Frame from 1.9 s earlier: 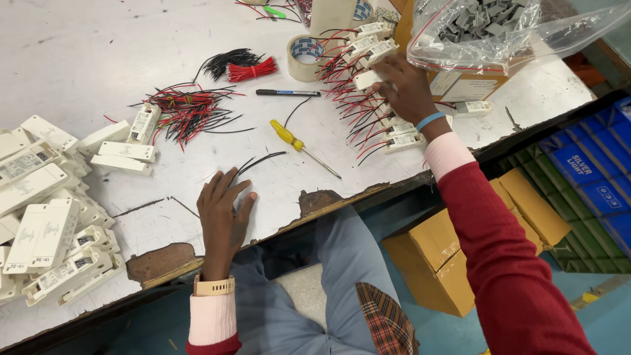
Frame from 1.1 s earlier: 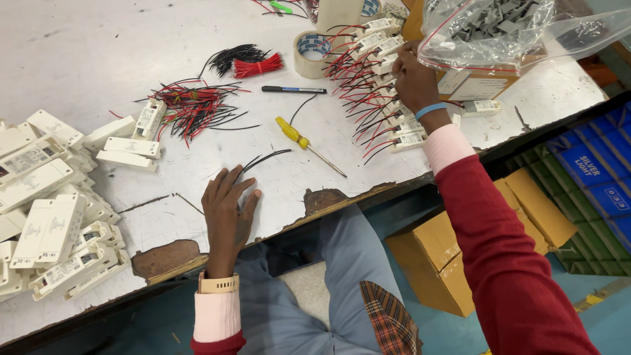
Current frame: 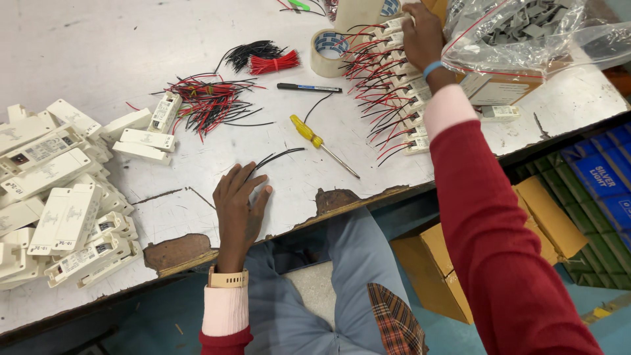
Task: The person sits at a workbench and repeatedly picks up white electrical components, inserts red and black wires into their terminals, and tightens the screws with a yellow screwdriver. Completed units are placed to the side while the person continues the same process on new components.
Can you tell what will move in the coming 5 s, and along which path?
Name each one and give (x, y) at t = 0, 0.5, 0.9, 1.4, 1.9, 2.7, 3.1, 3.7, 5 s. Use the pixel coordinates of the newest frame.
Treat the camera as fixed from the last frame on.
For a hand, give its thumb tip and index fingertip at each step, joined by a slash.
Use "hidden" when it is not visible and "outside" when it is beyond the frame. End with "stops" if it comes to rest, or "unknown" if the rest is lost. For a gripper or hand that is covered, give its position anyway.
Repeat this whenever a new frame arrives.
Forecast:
white component with red and black leads: (472, 124) (472, 124) (491, 117) (425, 77) (417, 71) (417, 71) (417, 71) hidden hidden
white component with red and black leads: (500, 112) (500, 112) (500, 112) (500, 112) (500, 105) (491, 114) (422, 91) (386, 138) (386, 138)
white rectangular electrical component: (165, 112) (165, 112) (165, 112) (165, 112) (165, 112) (165, 112) (165, 112) (165, 112) (137, 125)
left hand: (269, 190)/(265, 179) (269, 185)/(263, 176) (267, 187)/(261, 177) (267, 190)/(262, 179) (267, 191)/(263, 181) (267, 192)/(262, 181) (267, 193)/(262, 184) (252, 193)/(254, 182) (155, 135)/(159, 132)
right hand: (406, 19)/(403, 9) (422, 89)/(423, 85) (479, 125)/(496, 114) (424, 67)/(432, 71) (483, 104)/(497, 96) (465, 110)/(489, 99) (391, 93)/(422, 81) (354, 124)/(355, 119) (258, 176)/(258, 164)

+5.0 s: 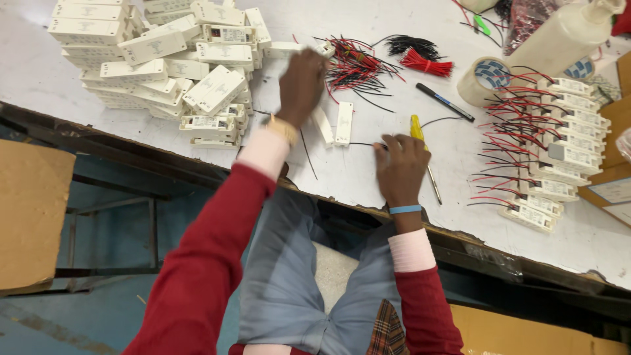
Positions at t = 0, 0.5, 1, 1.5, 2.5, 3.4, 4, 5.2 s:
white rectangular electrical component: (321, 51) (305, 90) (318, 124) (381, 173) (379, 185) (376, 196) (380, 198) (388, 190)
white rectangular electrical component: (344, 123) (344, 123) (399, 131) (415, 149) (405, 159) (421, 162) (394, 171) (396, 163)
white rectangular electrical component: (322, 126) (322, 126) (383, 138) (409, 166) (385, 172) (382, 182) (385, 184) (392, 177)
short black wire: hidden hidden hidden hidden hidden (408, 145) (408, 145) (420, 156)
short black wire: hidden hidden hidden hidden hidden (408, 145) (408, 145) (421, 146)
left hand: (323, 67)/(327, 66) (299, 102)/(299, 88) (301, 136)/(305, 120) (368, 189)/(377, 135) (368, 197)/(382, 162) (365, 209)/(387, 171) (367, 213)/(389, 177) (419, 135)/(423, 138)
right hand: (376, 146)/(383, 136) (337, 147)/(360, 122) (410, 140)/(395, 128) (427, 152)/(414, 153) (408, 174)/(406, 157) (396, 161)/(412, 160) (409, 169)/(408, 160) (431, 153)/(428, 154)

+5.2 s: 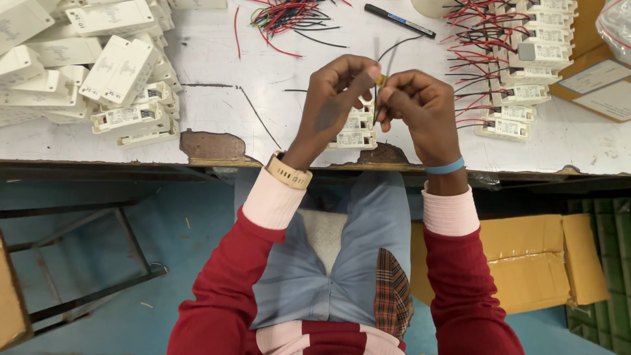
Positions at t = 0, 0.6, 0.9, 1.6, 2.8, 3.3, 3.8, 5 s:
yellow screwdriver: (384, 81) (384, 81) (384, 81) (384, 81) (384, 81) (381, 82) (409, 14) (355, 44)
short black wire: (377, 97) (455, 79) (470, 78) (507, 75) (380, 137) (295, 93) (314, 113) (313, 108)
short black wire: (376, 84) (345, 84) (318, 83) (371, 104) (261, 74) stops
left hand: (371, 72)/(376, 73) (331, 84)/(339, 80) (311, 83)/(313, 78) (380, 132)/(381, 108) (305, 87)/(299, 65) (313, 89)/(312, 82) (326, 113)/(327, 108) (324, 106)/(324, 102)
right hand: (388, 90)/(385, 91) (446, 84)/(438, 84) (481, 102)/(468, 106) (485, 99)/(472, 106) (374, 134)/(371, 128) (372, 75)/(379, 63) (423, 4)/(415, 8) (352, 27)/(348, 62)

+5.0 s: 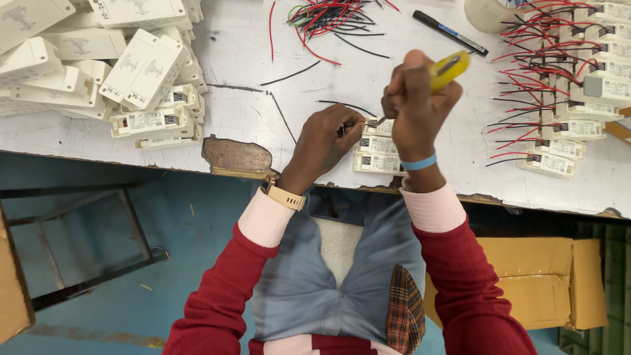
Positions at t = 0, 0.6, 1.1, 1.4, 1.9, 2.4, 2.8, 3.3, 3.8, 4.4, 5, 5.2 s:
yellow screwdriver: (426, 87) (430, 87) (428, 84) (430, 82) (439, 90) (515, 133) (508, 142) (512, 101) (445, 84) (442, 73) (435, 82) (432, 86)
short black wire: (347, 125) (348, 127) (348, 128) (354, 126) (371, 127) (348, 125) stops
short black wire: (291, 75) (291, 75) (291, 75) (291, 75) (291, 75) (295, 77) (298, 87) stops
short red wire: (317, 54) (317, 54) (317, 54) (317, 54) (317, 54) (317, 54) (334, 63) (341, 70) (367, 119) (367, 120) (372, 121) (373, 124)
left hand: (361, 126)/(360, 121) (361, 128)/(360, 121) (362, 130)/(361, 125) (364, 130)/(363, 124) (377, 134)/(381, 122) (309, 83)/(307, 78) (338, 64)/(342, 63) (344, 64)/(346, 64) (374, 121)/(373, 117) (371, 125)/(369, 118) (371, 125)/(366, 122) (375, 123)/(369, 122)
right hand: (418, 57)/(402, 91) (424, 56)/(406, 92) (420, 55)/(403, 92) (422, 52)/(404, 89) (424, 66)/(410, 97) (548, 103)/(508, 128) (522, 105)/(490, 138) (540, 75)/(486, 99) (452, 46)/(420, 83) (437, 36)/(414, 78) (425, 48)/(407, 84) (420, 56)/(405, 92)

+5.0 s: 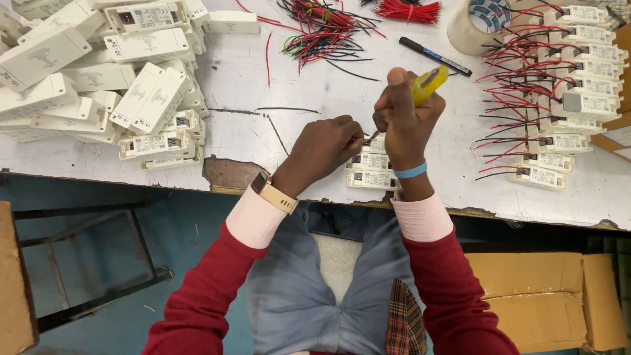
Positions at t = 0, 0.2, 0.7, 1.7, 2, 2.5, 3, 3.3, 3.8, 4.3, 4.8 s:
yellow screwdriver: (409, 102) (407, 105) (515, 163) (411, 123) (404, 124) (403, 127) (402, 128) (415, 130) (421, 129) (406, 129) (409, 127)
short black wire: (288, 108) (288, 108) (288, 108) (288, 108) (288, 108) (288, 108) (288, 108) (290, 113) (313, 145) (336, 158) (340, 155)
short red wire: (355, 139) (355, 141) (333, 131) stops
short red wire: (267, 59) (267, 59) (269, 42) (344, 152) (342, 154) (340, 160) (338, 159) (344, 148) stops
left hand: (359, 143)/(354, 140) (363, 140)/(357, 139) (277, 45)/(261, 40) (348, 157)/(346, 150) (349, 159)/(346, 156) (350, 162)/(344, 159) (351, 158)/(343, 155) (317, 109)/(312, 96) (331, 144)/(331, 138) (345, 155)/(340, 152) (345, 155)/(339, 153)
right hand: (398, 72)/(387, 104) (395, 79)/(385, 111) (564, 149)/(500, 160) (436, 97)/(399, 126) (424, 98)/(394, 124) (414, 101)/(388, 130) (418, 101)/(389, 130) (445, 101)/(408, 125) (457, 102)/(412, 129) (427, 99)/(394, 128) (429, 100)/(398, 128)

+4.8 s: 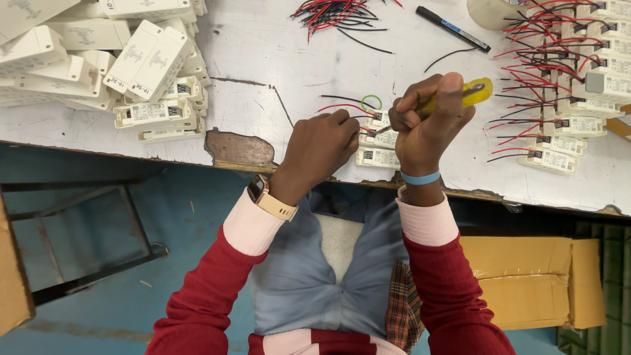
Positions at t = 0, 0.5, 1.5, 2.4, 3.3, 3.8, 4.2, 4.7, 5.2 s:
yellow screwdriver: (431, 107) (425, 106) (453, 148) (451, 156) (436, 131) (449, 124) (455, 135) (421, 131) (418, 134)
white rectangular electrical component: (387, 121) (387, 121) (395, 120) (390, 102) stops
white rectangular electrical component: (382, 139) (382, 139) (404, 140) (393, 121) stops
short black wire: (357, 134) (359, 135) (357, 118) stops
short red wire: hidden hidden hidden (324, 4) (366, 56) (359, 138) (350, 153) (352, 153) (356, 155)
green rubber band: (371, 103) (371, 103) (375, 97) outside hidden hidden hidden hidden hidden
left hand: (355, 135)/(349, 133) (356, 138)/(353, 136) (364, 90)/(359, 84) outside (360, 50)/(359, 46) (356, 139)/(357, 134) (345, 155)/(343, 152) (346, 156)/(343, 152) (351, 158)/(347, 154)
right hand: (457, 78)/(417, 108) (443, 75)/(409, 106) (427, 130)/(440, 151) (428, 129)/(440, 146) (410, 109)/(427, 120) (424, 99)/(439, 110) (486, 110)/(454, 143) (425, 98)/(422, 135) (412, 104)/(418, 135)

